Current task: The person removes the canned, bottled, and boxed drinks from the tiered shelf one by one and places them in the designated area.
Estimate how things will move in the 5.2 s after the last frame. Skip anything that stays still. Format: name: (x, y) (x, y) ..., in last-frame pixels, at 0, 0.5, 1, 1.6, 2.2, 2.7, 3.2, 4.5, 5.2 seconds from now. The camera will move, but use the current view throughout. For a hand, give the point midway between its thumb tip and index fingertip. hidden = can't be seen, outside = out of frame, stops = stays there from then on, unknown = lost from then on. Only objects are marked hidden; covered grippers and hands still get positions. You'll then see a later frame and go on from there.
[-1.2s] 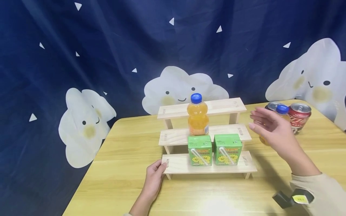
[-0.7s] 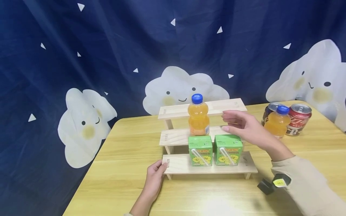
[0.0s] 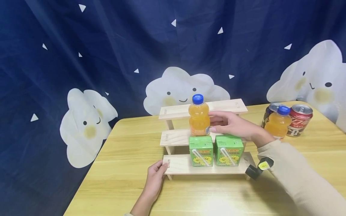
orange juice bottle with blue cap: (200, 117) (199, 117) (199, 117) (207, 117) (219, 117) (232, 116) (245, 116) (293, 136) (308, 132)
right hand: (207, 122) (202, 124) (200, 126) (208, 127) (220, 125) (232, 124) (244, 125) (291, 142) (304, 137)

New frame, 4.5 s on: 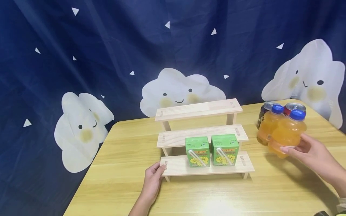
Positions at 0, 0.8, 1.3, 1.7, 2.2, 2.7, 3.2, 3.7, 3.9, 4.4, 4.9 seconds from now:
orange juice bottle with blue cap: (287, 134) (302, 130) (299, 128) stops
right hand: (285, 140) (298, 135) (296, 132) (298, 131) (301, 131) (315, 128) (300, 131) (257, 144) (247, 146) (238, 152) (228, 152)

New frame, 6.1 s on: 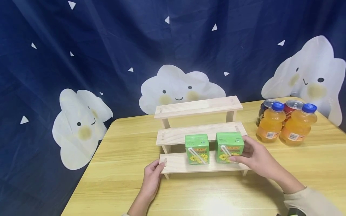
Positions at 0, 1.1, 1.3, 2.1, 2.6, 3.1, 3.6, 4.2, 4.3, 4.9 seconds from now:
green drink carton with straw: (229, 148) (258, 143) (263, 142) (272, 142) stops
right hand: (231, 151) (260, 145) (265, 143) (273, 143) (277, 142) (276, 143) (281, 138) (287, 128) (287, 127) (255, 138)

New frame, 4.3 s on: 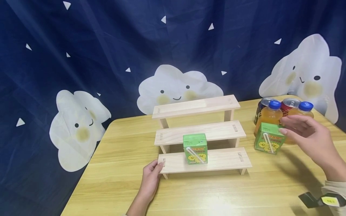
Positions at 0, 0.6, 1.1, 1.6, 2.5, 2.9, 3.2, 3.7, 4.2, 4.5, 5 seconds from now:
green drink carton with straw: (195, 149) (195, 149) (195, 149) (195, 149) (195, 149) (195, 148) (195, 148) (197, 148) (205, 151) (212, 151) (226, 153)
right hand: (284, 125) (253, 137) (247, 139) (231, 149) (204, 150) (198, 150) (197, 150) (199, 151) (207, 153) (213, 153) (227, 155)

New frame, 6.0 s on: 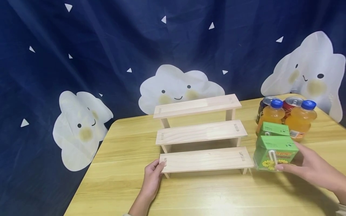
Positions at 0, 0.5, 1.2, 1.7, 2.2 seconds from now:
green drink carton with straw: (275, 154) (300, 164) (309, 149) (307, 144) (305, 142)
right hand: (276, 153) (300, 165) (311, 152) (306, 145) (305, 144)

